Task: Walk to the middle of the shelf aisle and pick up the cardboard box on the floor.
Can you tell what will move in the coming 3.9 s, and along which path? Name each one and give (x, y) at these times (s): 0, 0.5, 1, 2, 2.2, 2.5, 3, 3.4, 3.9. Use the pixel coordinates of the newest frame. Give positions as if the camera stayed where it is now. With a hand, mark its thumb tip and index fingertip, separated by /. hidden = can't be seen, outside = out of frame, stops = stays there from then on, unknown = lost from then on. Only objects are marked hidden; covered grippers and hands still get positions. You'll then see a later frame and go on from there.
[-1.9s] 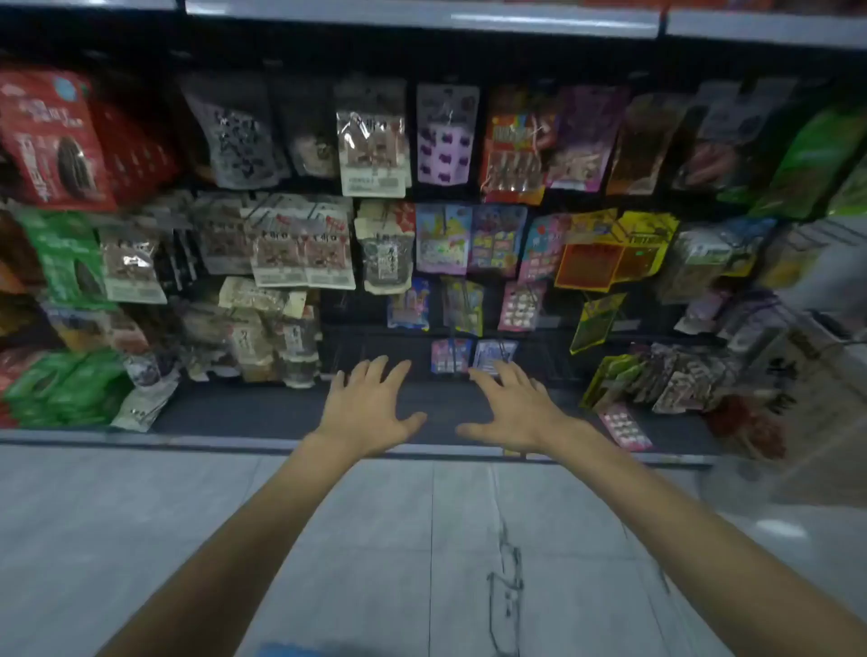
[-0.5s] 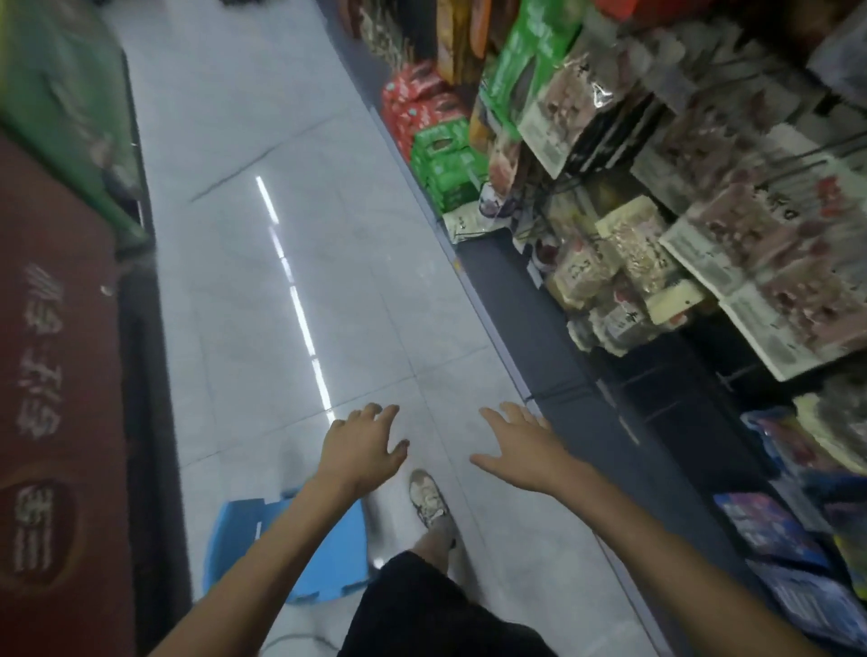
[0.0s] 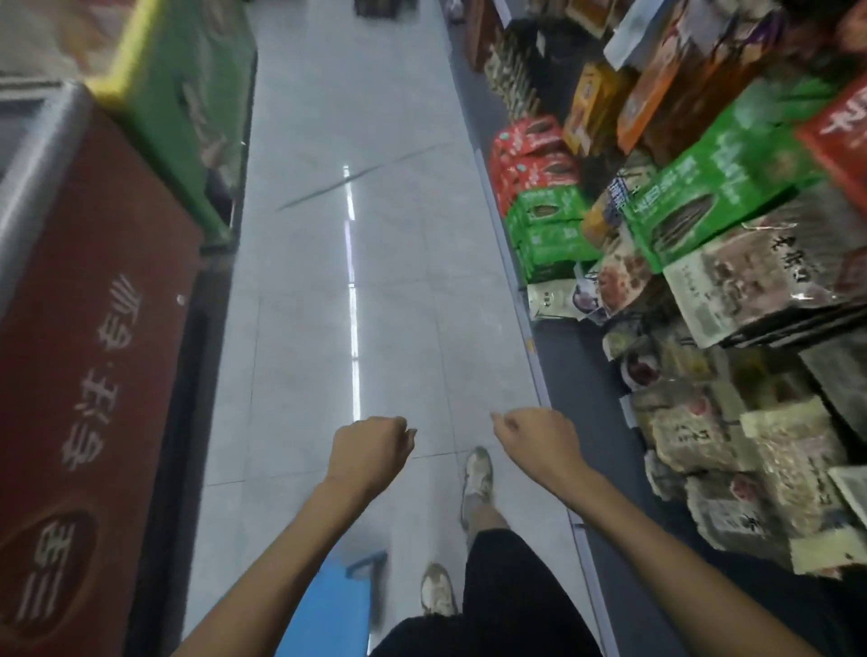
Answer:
left hand: (408, 424)/(385, 442) (400, 196)/(384, 187) (377, 59)/(360, 58) outside outside outside outside outside outside
right hand: (500, 414)/(528, 444) (463, 201)/(461, 186) (412, 81)/(424, 54) outside outside outside outside outside outside

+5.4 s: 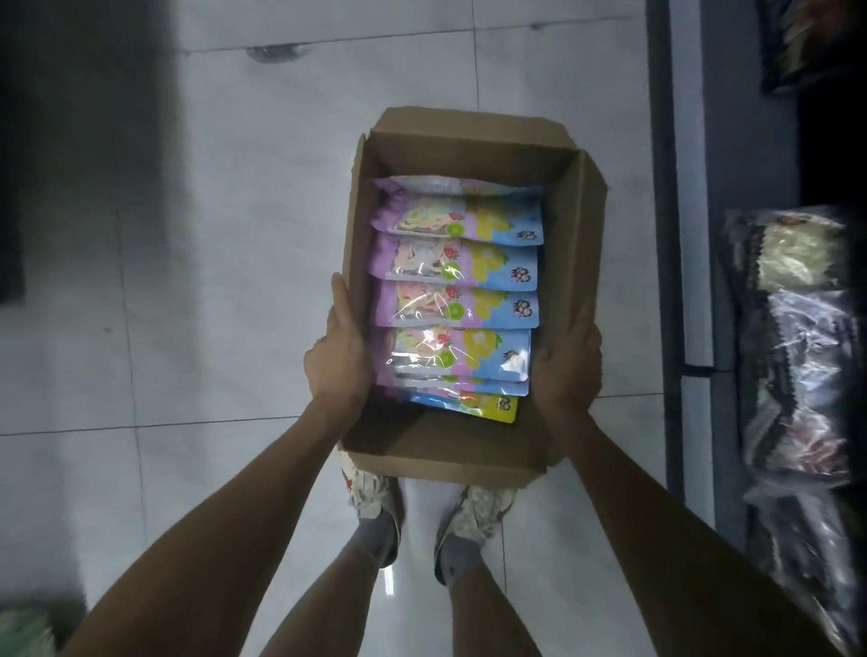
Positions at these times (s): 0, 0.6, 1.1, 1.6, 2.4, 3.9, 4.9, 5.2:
open cardboard box: (467, 298) (506, 381) outside hidden hidden hidden hidden hidden
left hand: (377, 337)/(340, 286) (400, 381)/(349, 339) unknown
right hand: (543, 342)/(588, 306) (645, 449)/(686, 391) unknown

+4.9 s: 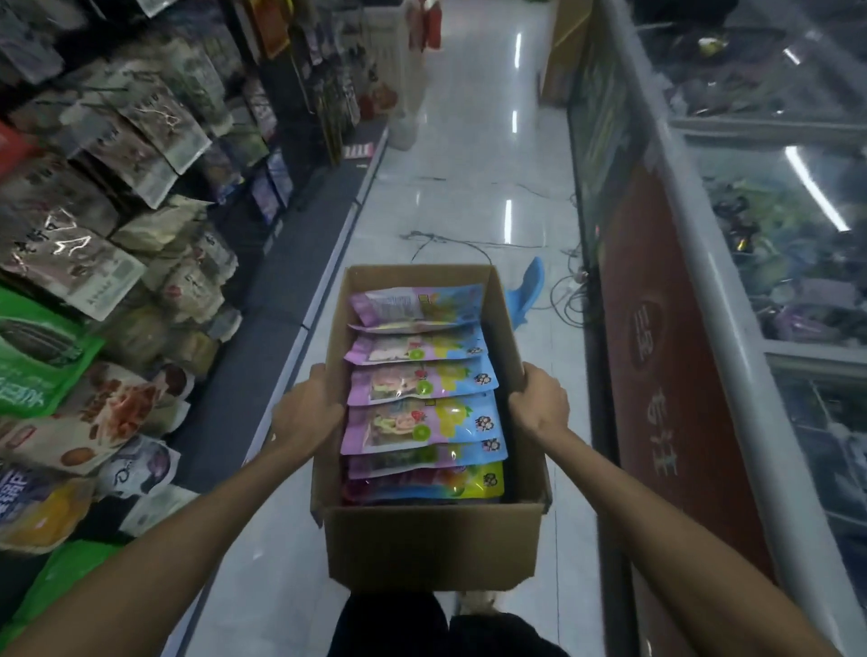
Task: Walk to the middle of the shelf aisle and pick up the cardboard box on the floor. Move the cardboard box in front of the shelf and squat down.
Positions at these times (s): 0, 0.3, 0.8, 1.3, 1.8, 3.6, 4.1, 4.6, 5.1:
open cardboard box: (428, 423) (456, 319) (450, 214) (441, 183) (439, 157) (373, 211) (366, 239) (372, 236) (384, 219)
left hand: (333, 400)/(323, 383) (383, 292)/(369, 291) (386, 202)/(376, 202) (385, 164)/(375, 166) (389, 155)/(377, 158) (412, 207)/(408, 209) unknown
right hand: (524, 399)/(516, 390) (530, 292)/(521, 286) (508, 186)/(501, 181) (496, 161)/(488, 158) (477, 137)/(469, 136) (344, 188)/(330, 198) (346, 222)/(334, 228) (355, 221)/(340, 222) (386, 206)/(379, 209)

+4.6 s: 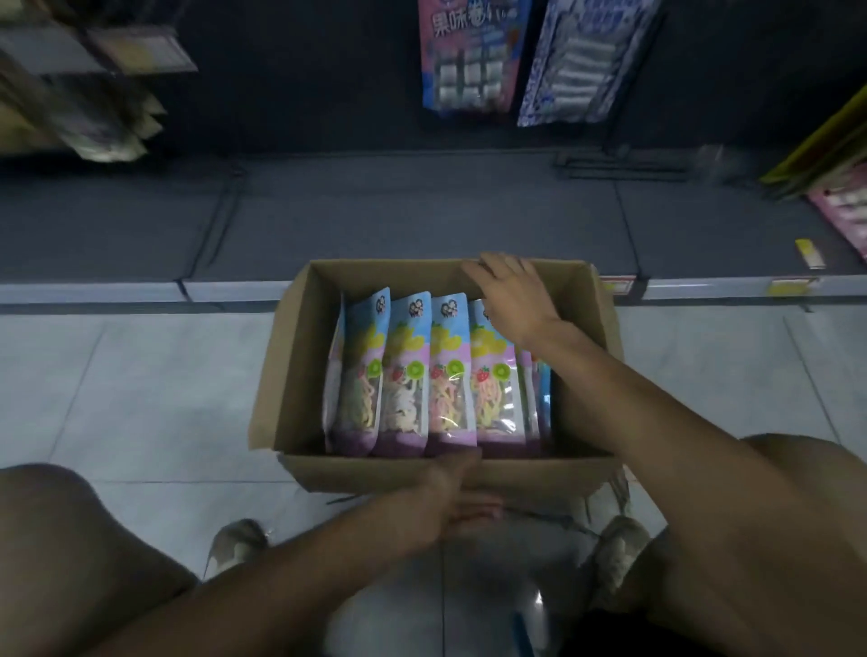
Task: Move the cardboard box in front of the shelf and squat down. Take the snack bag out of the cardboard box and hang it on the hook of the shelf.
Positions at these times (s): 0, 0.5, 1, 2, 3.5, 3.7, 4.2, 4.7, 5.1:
open cardboard box: (440, 375) (439, 435) (450, 380) (457, 389) (448, 359) stops
blue and purple marshmallow snack bag: (333, 373) (333, 373) (333, 373) (333, 373) (403, 287) (420, 262) (472, 244) (477, 212) (492, 90)
left hand: (484, 453)/(483, 482) (328, 414)/(329, 420) (323, 340)/(290, 352) (306, 370)/(304, 355) (407, 291)/(399, 272) (433, 290)/(420, 255) (399, 241)/(384, 232) (426, 227)/(438, 216) (416, 140)/(412, 102)
right hand: (506, 303)/(473, 261) (540, 403)/(531, 376) (590, 355)/(638, 338) (579, 345)/(587, 357) (385, 355)/(405, 312) (405, 347)/(426, 281) (496, 299)/(485, 254) (520, 280)/(527, 259) (557, 71)/(569, 46)

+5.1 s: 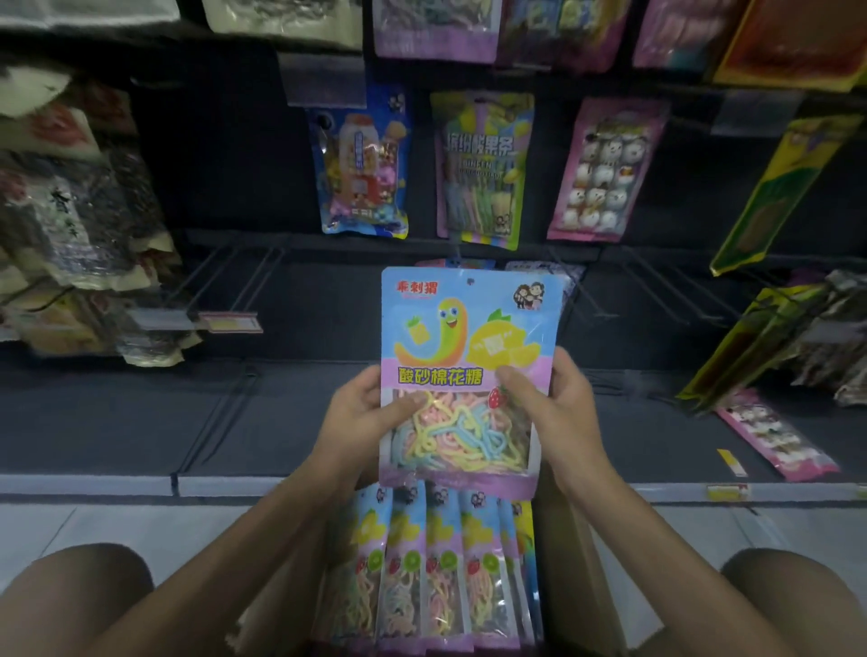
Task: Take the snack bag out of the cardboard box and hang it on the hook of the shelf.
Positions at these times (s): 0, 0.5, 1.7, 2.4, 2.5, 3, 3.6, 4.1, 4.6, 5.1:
blue and purple marshmallow snack bag: (467, 382) (484, 160) outside outside outside outside outside outside outside outside
left hand: (418, 405)/(416, 379) (427, 126)/(401, 107) outside outside outside outside outside outside outside outside
right hand: (506, 377)/(512, 363) (529, 135)/(558, 112) outside outside outside outside outside outside outside outside

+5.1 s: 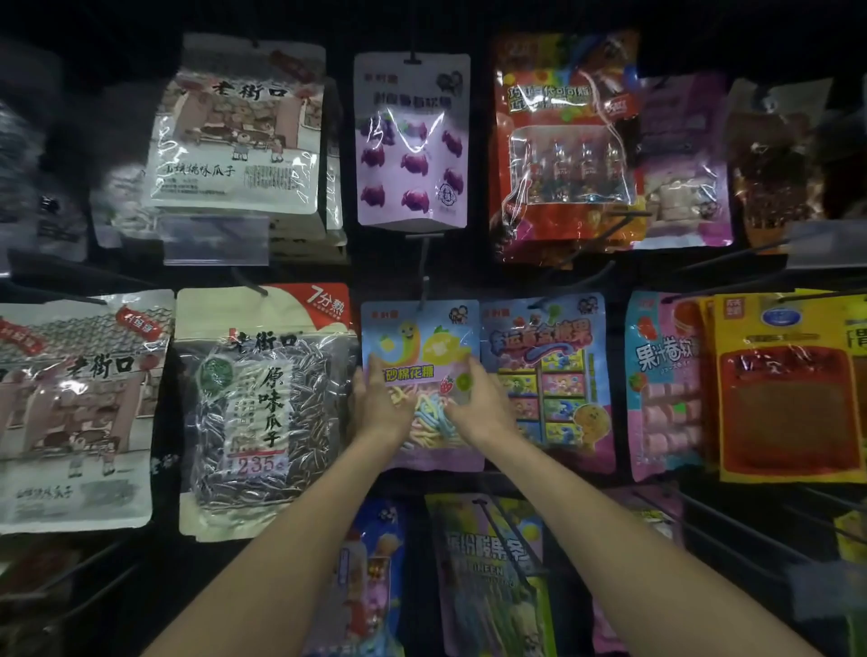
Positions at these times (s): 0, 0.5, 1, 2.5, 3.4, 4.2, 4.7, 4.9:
left hand: (413, 394)/(372, 350) (409, 405)/(371, 363) (413, 392)/(382, 400) (425, 464)/(422, 403) (451, 618)/(419, 477) unknown
right hand: (452, 410)/(470, 355) (454, 409)/(483, 372) (439, 388)/(478, 384) (465, 454)/(445, 403) (478, 572)/(498, 432) unknown

